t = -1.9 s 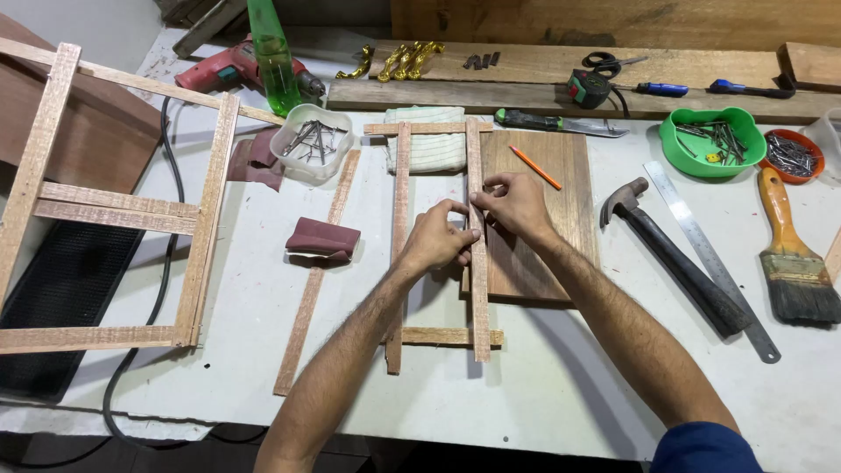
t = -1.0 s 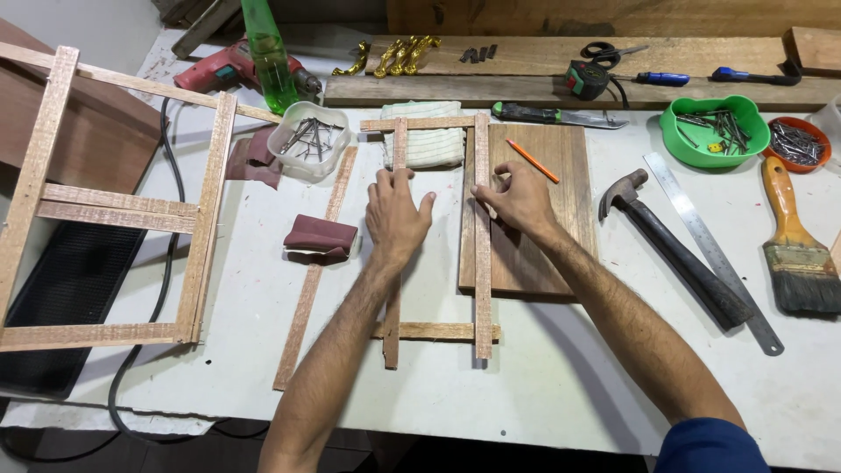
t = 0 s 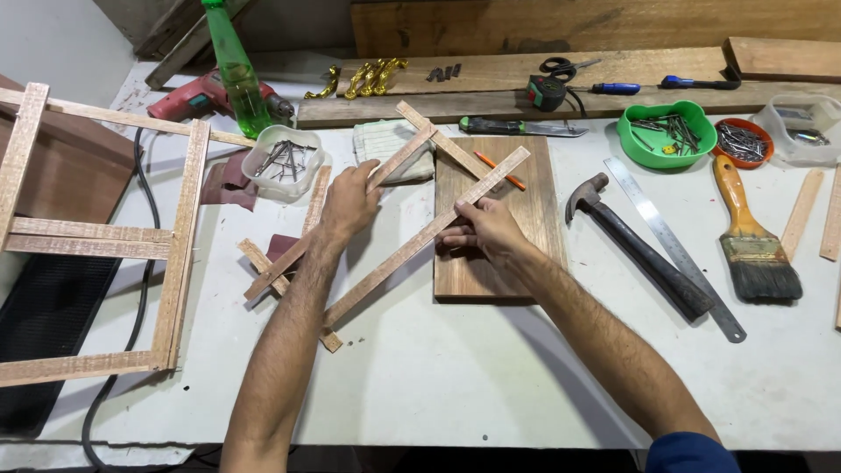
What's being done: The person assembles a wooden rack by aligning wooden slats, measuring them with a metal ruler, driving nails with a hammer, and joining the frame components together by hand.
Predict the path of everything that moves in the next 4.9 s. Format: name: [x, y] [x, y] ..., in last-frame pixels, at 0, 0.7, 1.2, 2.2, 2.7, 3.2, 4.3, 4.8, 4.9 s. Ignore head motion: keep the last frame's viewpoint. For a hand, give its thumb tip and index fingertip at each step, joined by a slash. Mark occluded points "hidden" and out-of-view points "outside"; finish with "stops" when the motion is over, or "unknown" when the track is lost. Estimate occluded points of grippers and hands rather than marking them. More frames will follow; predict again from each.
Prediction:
long wooden slat: [427, 236] [400, 230] [386, 254] [385, 292] [387, 294] [384, 292] [368, 266] stops
left hand: [383, 191]/[376, 161] [422, 219]/[424, 211] [436, 246]/[422, 210] [499, 194]/[482, 181] [496, 191]/[485, 187] [497, 188]/[485, 187] [597, 197]/[594, 183] [738, 163]/[735, 154] [767, 150]/[766, 141]
right hand: [462, 201]/[456, 210] [522, 177]/[527, 171] [508, 186]/[506, 173] [504, 189]/[504, 181] [504, 188]/[504, 180] [504, 188]/[506, 181] [604, 189]/[600, 178] [775, 158]/[772, 154] [801, 147]/[799, 140]

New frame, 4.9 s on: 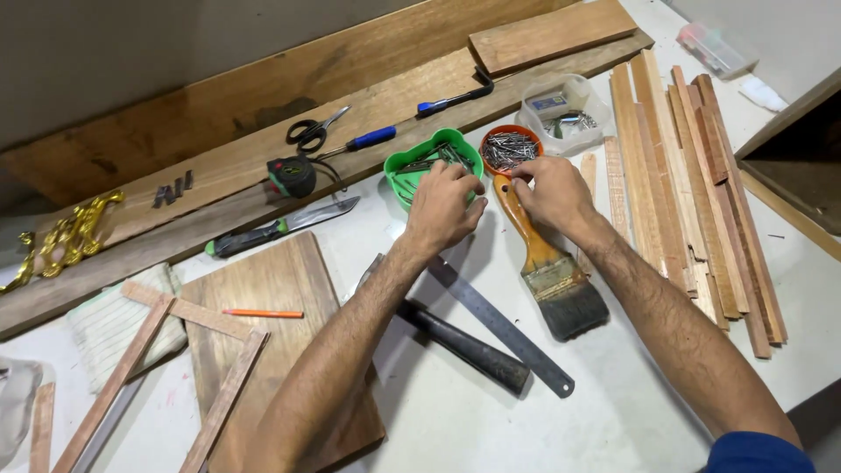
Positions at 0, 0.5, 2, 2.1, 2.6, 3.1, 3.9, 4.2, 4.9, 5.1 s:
small metal nail: hidden hidden [451, 226] [447, 225] hidden hidden [546, 318] [484, 377] [339, 371] [304, 370]
left hand: [482, 204]/[479, 193] [507, 154]/[504, 141] [444, 231]/[438, 230] [443, 230]/[437, 228] [461, 190]/[454, 184] [507, 183]/[510, 169] [534, 328]/[542, 316] [477, 380]/[481, 366] [219, 374]/[220, 365] [228, 368]/[228, 360]
right hand: [516, 182]/[514, 173] [517, 157]/[510, 147] [461, 228]/[462, 228] [463, 227]/[468, 222] [476, 209]/[479, 202] [523, 161]/[529, 159] [582, 305]/[579, 287] [528, 352]/[531, 337] [384, 352]/[398, 318] [380, 344]/[396, 321]

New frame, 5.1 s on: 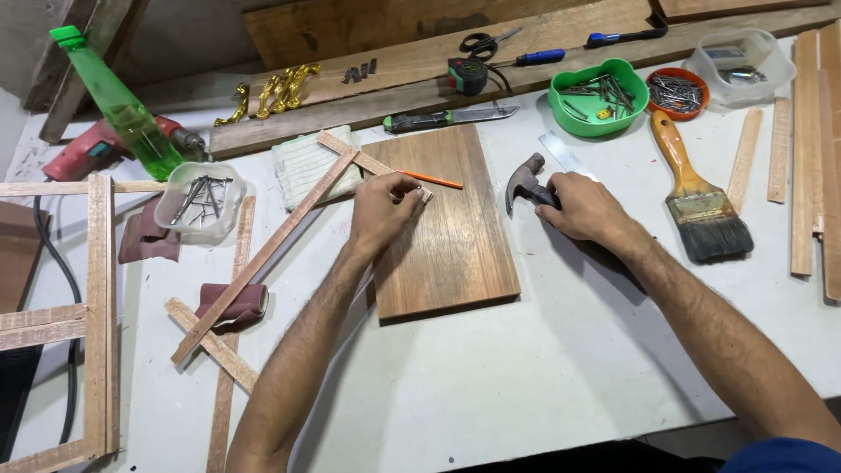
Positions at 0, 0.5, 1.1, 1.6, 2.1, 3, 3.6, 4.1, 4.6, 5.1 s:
claw hammer with black handle: [578, 223] [511, 230] [454, 207] [458, 207] [460, 208] [456, 210] [483, 224] [476, 222] [483, 233] [482, 236]
small metal nail: [492, 201] [417, 192] hidden hidden hidden [412, 197] [408, 194] [408, 196] hidden hidden
right hand: [540, 211]/[555, 198] [465, 198]/[478, 196] [416, 196]/[420, 178] [426, 198]/[425, 179] [423, 200]/[427, 186] [415, 198]/[425, 186] [425, 196]/[434, 181] [422, 189]/[430, 182] [425, 202]/[438, 202] [425, 205]/[438, 208]

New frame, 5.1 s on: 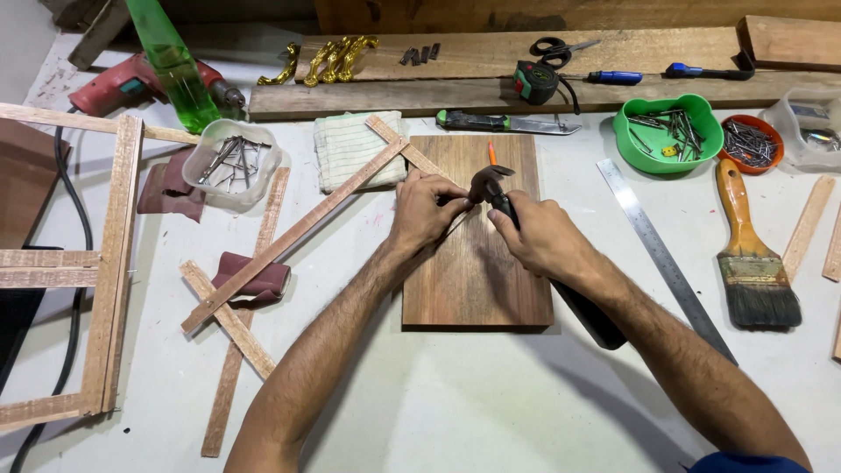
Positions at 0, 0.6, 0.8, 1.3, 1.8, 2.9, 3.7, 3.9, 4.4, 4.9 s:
wooden slat frame with two crosspieces: [297, 233] [297, 233] [297, 233] [297, 233] [297, 233] [286, 219] [371, 157] [393, 159] [410, 165] [407, 164]
long wooden slat: [371, 281] [371, 281] [371, 281] [371, 281] [371, 281] [366, 285] [452, 226] [472, 227] [491, 216] [479, 216]
claw hammer with black handle: [545, 256] [541, 248] [541, 248] [547, 253] [548, 258] [404, 308] [465, 249] [500, 244] [569, 263] [567, 283]
left hand: [472, 205]/[468, 201] [475, 207]/[452, 192] [475, 207]/[452, 193] [473, 221]/[452, 196] [466, 215]/[448, 206] [280, 416]/[278, 365] [376, 343]/[367, 306] [407, 320]/[401, 289] [425, 305]/[415, 276] [412, 313]/[405, 277]
right hand: [496, 214]/[505, 218] [496, 207]/[506, 204] [497, 203]/[507, 199] [499, 211]/[507, 208] [498, 216]/[506, 214] [368, 311]/[366, 293] [443, 256]/[446, 239] [481, 252]/[470, 219] [522, 258]/[541, 241] [505, 275]/[524, 254]

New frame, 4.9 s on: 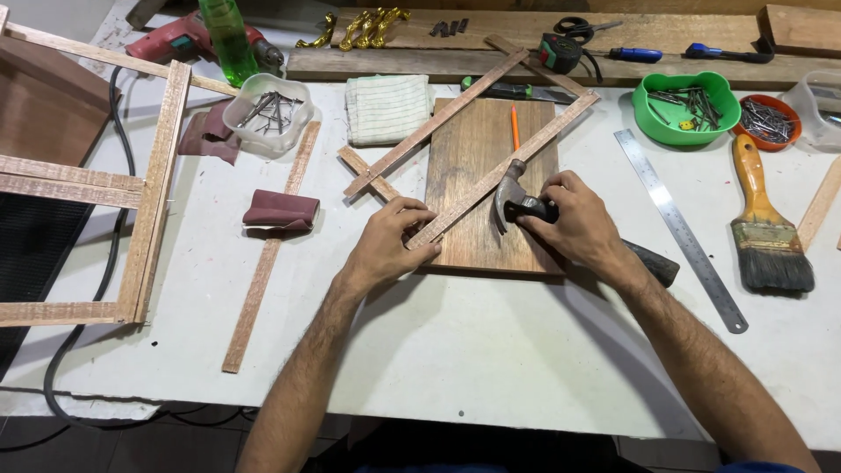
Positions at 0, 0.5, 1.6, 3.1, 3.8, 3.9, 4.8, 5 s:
claw hammer with black handle: [582, 231] [570, 231] [566, 228] [570, 228] [571, 225] [579, 228] [651, 275] [656, 273]
left hand: [437, 248]/[432, 217] [437, 240]/[435, 220] [434, 236]/[431, 216] [433, 236]/[432, 214] [439, 240]/[432, 218] [437, 238]/[433, 217] [539, 231]/[538, 223] [593, 220]/[592, 212]
right hand: [524, 222]/[543, 206] [517, 225]/[535, 209] [505, 220]/[518, 200] [507, 218]/[519, 201] [511, 218]/[522, 202] [518, 218]/[531, 203] [613, 222]/[640, 218] [623, 215]/[651, 213]

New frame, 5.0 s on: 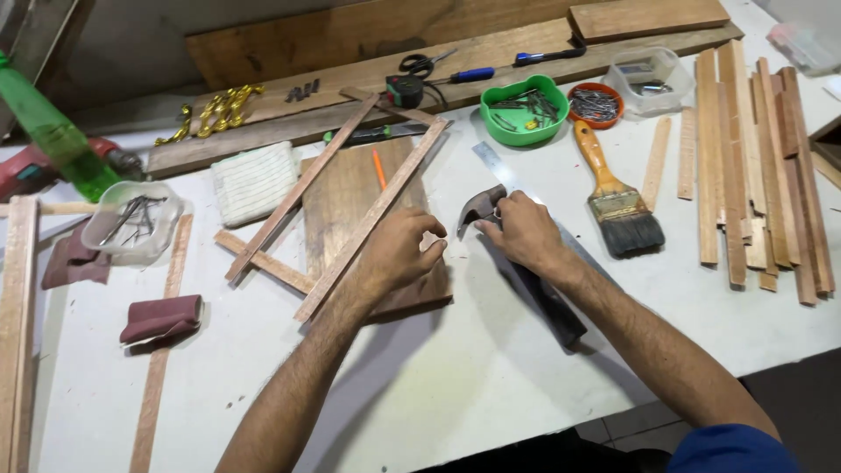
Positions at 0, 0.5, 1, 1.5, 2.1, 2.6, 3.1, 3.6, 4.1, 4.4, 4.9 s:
wooden slat frame with two crosspieces: [305, 185] [305, 185] [305, 185] [305, 185] [305, 185] [317, 172] stops
long wooden slat: [374, 217] [374, 217] [374, 217] [374, 217] [374, 217] [388, 199] stops
claw hammer with black handle: [528, 269] [519, 246] stops
small metal nail: hidden hidden hidden hidden [429, 157] hidden hidden hidden [313, 258] [312, 265] [303, 277]
left hand: [440, 246]/[439, 238] [557, 140]/[557, 136] [598, 95]/[597, 88] [596, 86]/[598, 75] [426, 160]/[425, 162] [318, 296]/[290, 273] [315, 289]/[303, 279] [317, 290]/[304, 284] [323, 290]/[308, 282] [318, 291]/[306, 280] [318, 293]/[310, 286]
right hand: [479, 228]/[504, 218] [594, 126]/[597, 121] [608, 97]/[603, 93] [614, 81]/[615, 79] [434, 156]/[436, 158] [341, 243]/[336, 246] [336, 251]/[329, 253] [334, 250]/[328, 253] [323, 260]/[320, 255] [323, 267]/[315, 261] [312, 278]/[304, 272]

